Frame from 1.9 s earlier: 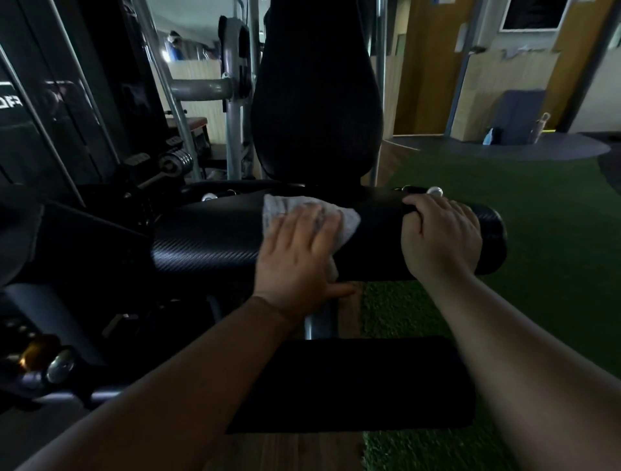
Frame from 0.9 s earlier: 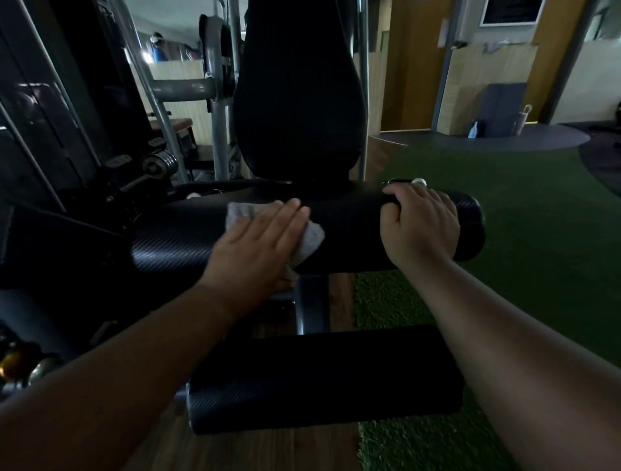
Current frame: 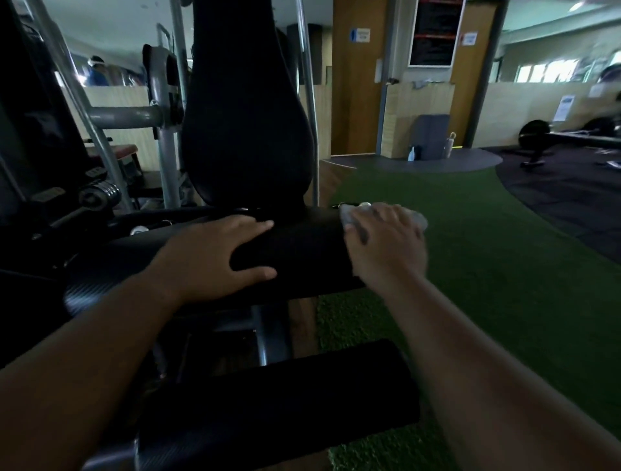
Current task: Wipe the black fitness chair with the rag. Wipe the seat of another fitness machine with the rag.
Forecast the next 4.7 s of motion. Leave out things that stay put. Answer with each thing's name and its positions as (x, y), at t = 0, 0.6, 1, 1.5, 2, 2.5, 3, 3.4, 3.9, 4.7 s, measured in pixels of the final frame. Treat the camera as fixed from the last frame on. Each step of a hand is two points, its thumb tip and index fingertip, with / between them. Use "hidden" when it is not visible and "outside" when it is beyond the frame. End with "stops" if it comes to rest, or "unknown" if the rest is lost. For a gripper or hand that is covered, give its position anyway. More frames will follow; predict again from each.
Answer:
gray cleaning rag: (380, 221) (275, 218) (214, 221) (214, 213) (152, 228) (49, 251) hidden hidden hidden hidden
left hand: (279, 273)/(270, 214) (155, 223)/(139, 230) (140, 236)/(125, 229) (139, 232)/(110, 229) (144, 237)/(98, 236) outside unknown
right hand: (352, 224)/(354, 212) (263, 222)/(264, 219) (204, 232)/(196, 219) (208, 222)/(207, 219) (139, 223)/(130, 248) (69, 241)/(17, 248) unknown

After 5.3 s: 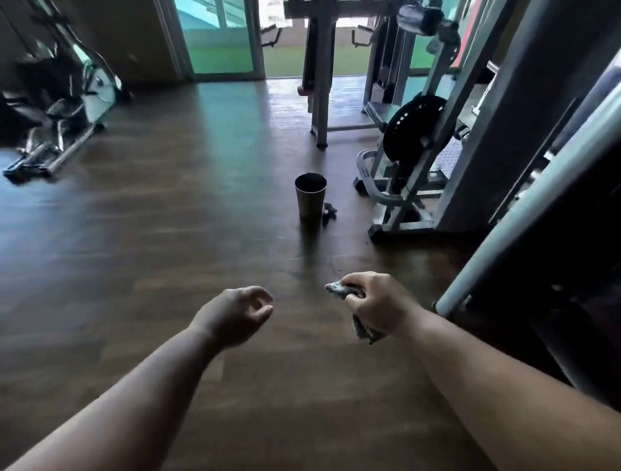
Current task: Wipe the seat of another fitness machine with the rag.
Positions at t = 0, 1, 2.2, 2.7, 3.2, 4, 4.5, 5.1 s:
gray cleaning rag: (351, 299) (287, 122) (298, 72) (335, 64) (357, 76) (388, 116) (383, 117) (392, 121)
left hand: (271, 310)/(273, 308) (253, 120)/(254, 122) (278, 65)/(278, 68) (324, 57)/(325, 59) (356, 70)/(357, 73) (379, 107)/(383, 107) stops
right hand: (349, 299)/(340, 290) (285, 118)/(283, 121) (297, 70)/(296, 71) (335, 61)/(336, 64) (357, 74)/(360, 76) (386, 114)/(392, 118) (379, 117)/(384, 118) (391, 118)/(398, 121)

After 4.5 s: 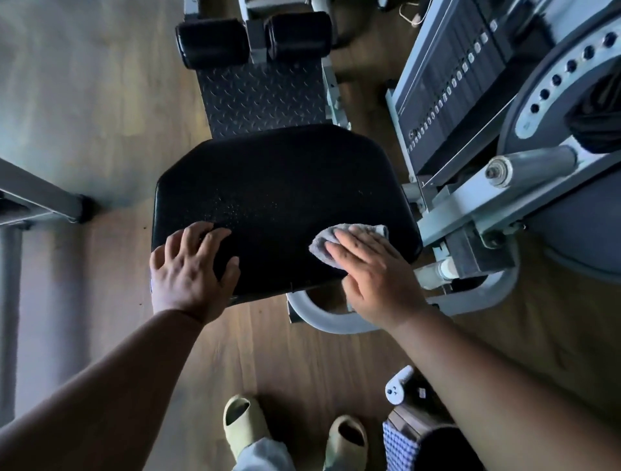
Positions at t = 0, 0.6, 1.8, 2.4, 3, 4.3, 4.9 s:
gray cleaning rag: (344, 247) (375, 216) (334, 222) (371, 206) (353, 164) (278, 166) (278, 168)
left hand: (233, 262)/(223, 234) (235, 262)/(225, 232) (236, 262)/(225, 235) (241, 227)/(222, 204) (241, 227)/(223, 203) (241, 226)/(223, 201) (228, 191)/(214, 163)
right hand: (355, 269)/(336, 243) (376, 219)/(366, 194) (332, 239)/(308, 212) (378, 216)/(353, 196) (359, 169)/(347, 148) (284, 172)/(259, 159) (334, 152)/(329, 130)

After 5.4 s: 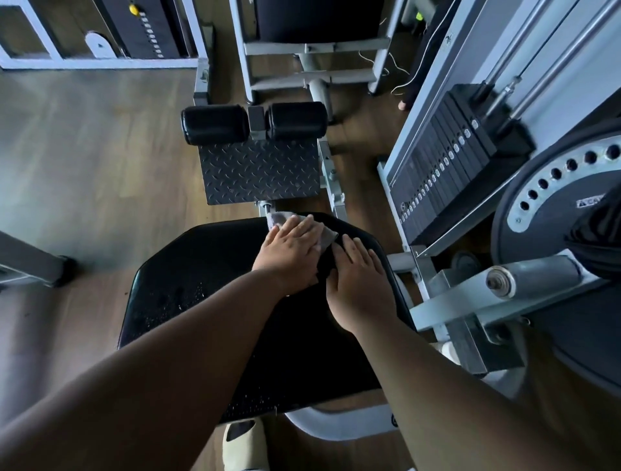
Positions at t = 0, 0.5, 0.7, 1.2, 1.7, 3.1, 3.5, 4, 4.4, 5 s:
gray cleaning rag: (301, 236) (182, 243) (187, 243) (218, 238) (151, 290) (271, 307) (161, 323) (284, 344) (296, 375) (295, 334)
left hand: (318, 242)/(320, 219) (193, 253)/(192, 230) (204, 258)/(200, 229) (240, 245)/(235, 217) (158, 290)/(150, 265) (289, 330)/(301, 292) (182, 341)/(193, 303) (321, 378)/(320, 334) (202, 363)/(202, 323) (183, 365)/(179, 326)
right hand: (333, 269)/(334, 241) (334, 268)/(336, 238) (333, 270)/(336, 241) (333, 270)/(334, 243) (334, 269)/(336, 241) (340, 314)/(330, 282) (339, 314)/(329, 281) (343, 315)/(330, 283) (306, 333)/(311, 298) (278, 328)/(277, 291)

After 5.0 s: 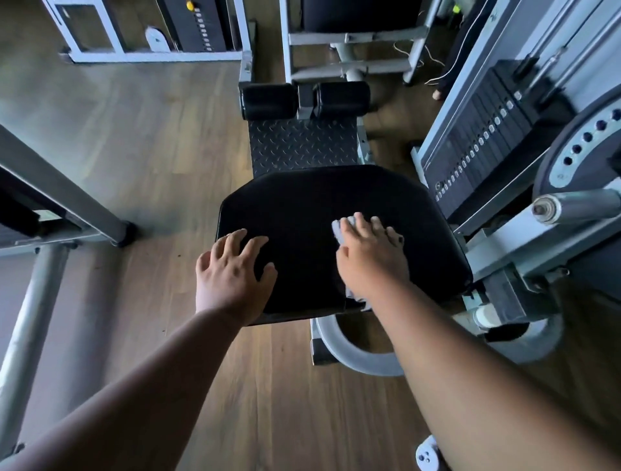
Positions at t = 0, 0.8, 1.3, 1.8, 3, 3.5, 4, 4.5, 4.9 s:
gray cleaning rag: (361, 248) (361, 269) (395, 280) (384, 204) (254, 257) (257, 274) (266, 291) (262, 249) (285, 313)
left hand: (270, 263)/(263, 239) (269, 264)/(266, 238) (268, 264)/(267, 241) (272, 263)/(267, 240) (255, 306)/(220, 271) (264, 315)/(213, 271) (261, 312)/(214, 269) (262, 314)/(216, 271) (256, 304)/(214, 271)
right hand: (345, 245)/(342, 219) (369, 263)/(346, 251) (402, 273)/(381, 249) (377, 195)/(382, 187) (260, 250)/(239, 233) (265, 266)/(244, 249) (258, 293)/(246, 262) (259, 255)/(250, 232) (284, 308)/(264, 284)

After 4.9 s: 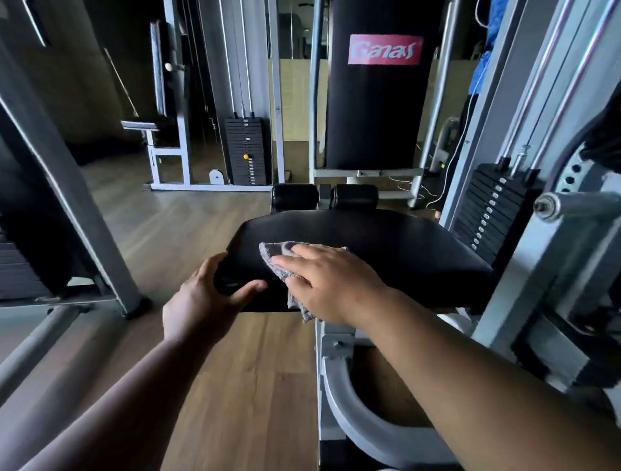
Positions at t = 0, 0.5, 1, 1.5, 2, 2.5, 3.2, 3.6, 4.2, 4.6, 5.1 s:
gray cleaning rag: (291, 270) (451, 277) (332, 275) (303, 279) (251, 265) (299, 262) (240, 269) (249, 237) (246, 236) (238, 276) (246, 260)
left hand: (262, 280)/(227, 252) (288, 271)/(266, 260) (262, 249)/(267, 261) (296, 281)/(296, 263) (284, 284)/(274, 261) (360, 278)/(353, 268) (249, 248)/(263, 243) (261, 223)/(264, 232) (256, 224)/(262, 231) (253, 247)/(255, 249) (249, 257)/(258, 247)
right hand: (290, 274)/(273, 256) (436, 297)/(445, 263) (306, 308)/(313, 270) (353, 246)/(342, 225) (358, 256)/(361, 266) (364, 251)/(359, 255) (340, 262)/(349, 262) (320, 275)/(335, 256) (317, 277)/(329, 254) stops

